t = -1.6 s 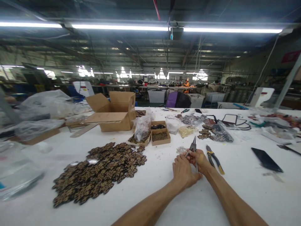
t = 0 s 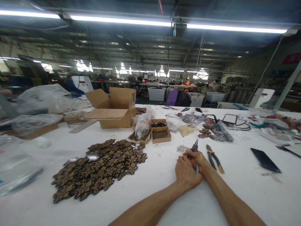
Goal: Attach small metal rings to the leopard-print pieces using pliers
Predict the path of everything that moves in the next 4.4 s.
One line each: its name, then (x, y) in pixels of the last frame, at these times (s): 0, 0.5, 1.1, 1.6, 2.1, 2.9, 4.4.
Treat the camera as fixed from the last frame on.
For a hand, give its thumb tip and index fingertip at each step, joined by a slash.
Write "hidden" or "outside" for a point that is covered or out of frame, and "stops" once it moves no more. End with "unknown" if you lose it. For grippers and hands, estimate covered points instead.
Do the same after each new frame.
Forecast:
grey-handled needle-nose pliers: (195, 151) (189, 157) (182, 168) (181, 167) (181, 167) (201, 149) (197, 151)
left hand: (201, 173)/(188, 156) (182, 145)/(182, 145) (176, 147)/(178, 147) (176, 148)/(178, 149) (176, 149)/(178, 148) (198, 164)/(190, 152) (199, 173)/(188, 157)
right hand: (189, 150)/(190, 152) (186, 158)/(184, 157) (181, 171)/(176, 170) (180, 171)/(175, 171) (180, 169)/(175, 170) (194, 147)/(193, 150) (188, 149)/(190, 150)

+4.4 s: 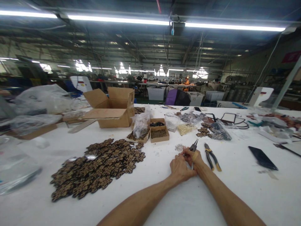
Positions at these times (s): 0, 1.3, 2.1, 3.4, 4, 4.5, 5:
grey-handled needle-nose pliers: (193, 150) (180, 171) (200, 149) (205, 149) (198, 152) (184, 157) (178, 158)
left hand: (195, 172)/(185, 156) (176, 150)/(176, 149) (154, 148)/(154, 148) (183, 162)/(181, 159) (180, 167)/(182, 159) (169, 151)/(168, 150) (170, 146)/(168, 146)
right hand: (185, 148)/(187, 149) (177, 177)/(175, 173) (197, 153)/(193, 149) (199, 150)/(199, 147) (193, 156)/(193, 151) (180, 160)/(182, 163) (177, 163)/(175, 161)

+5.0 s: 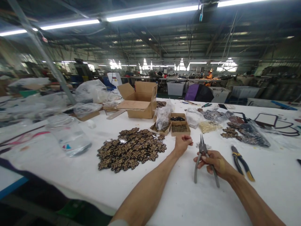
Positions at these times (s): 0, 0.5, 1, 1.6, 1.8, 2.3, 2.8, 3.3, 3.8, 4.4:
grey-handled needle-nose pliers: (204, 153) (199, 159) (199, 159) (200, 159) (200, 158) (202, 157) (199, 159) stops
right hand: (203, 158)/(199, 156) (201, 166)/(195, 164) (201, 166)/(195, 164) (200, 163)/(195, 163) (200, 162)/(195, 161) (201, 160)/(197, 159) (199, 162)/(195, 163) (199, 163)/(194, 162) (197, 162)/(191, 161) (198, 163)/(191, 162)

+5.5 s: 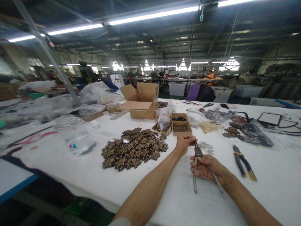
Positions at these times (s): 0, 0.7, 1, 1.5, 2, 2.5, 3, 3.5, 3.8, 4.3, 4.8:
grey-handled needle-nose pliers: (199, 157) (217, 146) (217, 146) (215, 147) (215, 147) (215, 147) (214, 147) (216, 145) (203, 158) (201, 162) (215, 154)
left hand: (196, 137)/(196, 138) (211, 149)/(202, 142) (225, 176)/(209, 150) (219, 172)/(206, 151) (219, 172)/(209, 149) (219, 172)/(208, 152) (219, 172)/(207, 152) (217, 162)/(206, 149) (197, 140)/(195, 137) (191, 140)/(190, 141) (181, 141)/(181, 142)
right hand: (198, 158)/(193, 159) (212, 144)/(210, 145) (211, 145)/(210, 145) (207, 146)/(207, 145) (207, 146)/(207, 145) (206, 147)/(206, 146) (206, 146)/(207, 146) (212, 147)/(211, 146) (203, 163)/(197, 157) (203, 168)/(196, 160) (215, 160)/(208, 153)

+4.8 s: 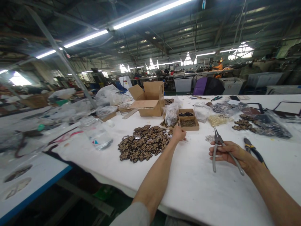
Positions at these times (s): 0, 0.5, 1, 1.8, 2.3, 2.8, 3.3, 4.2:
grey-handled needle-nose pliers: (219, 144) (233, 136) (232, 136) (220, 141) (208, 147) stops
left hand: (187, 134)/(186, 135) (201, 138)/(203, 136) (208, 144)/(213, 142) (203, 138)/(204, 138) (201, 133)/(201, 133) (204, 133)/(203, 132) stops
right hand: (219, 149)/(213, 144) (232, 141)/(227, 135) (231, 142)/(226, 135) (221, 146)/(215, 139) (213, 159)/(203, 148) (212, 159)/(202, 150) stops

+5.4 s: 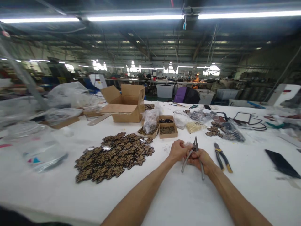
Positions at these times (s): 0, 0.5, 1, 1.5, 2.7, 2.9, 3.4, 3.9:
grey-handled needle-nose pliers: (195, 151) (200, 147) (200, 147) (200, 147) (200, 148) (200, 148) (196, 152) (185, 163)
left hand: (192, 147)/(187, 145) (205, 173)/(192, 149) (202, 172)/(191, 153) (203, 173)/(191, 152) (203, 173)/(192, 152) (203, 172)/(192, 153) (190, 149)/(184, 146) (182, 145)/(182, 144)
right hand: (192, 156)/(190, 151) (193, 151)/(194, 147) (191, 150)/(194, 148) (191, 151)/(193, 148) (191, 151)/(193, 148) (191, 151)/(193, 148) (192, 154)/(191, 153) (183, 170)/(180, 165)

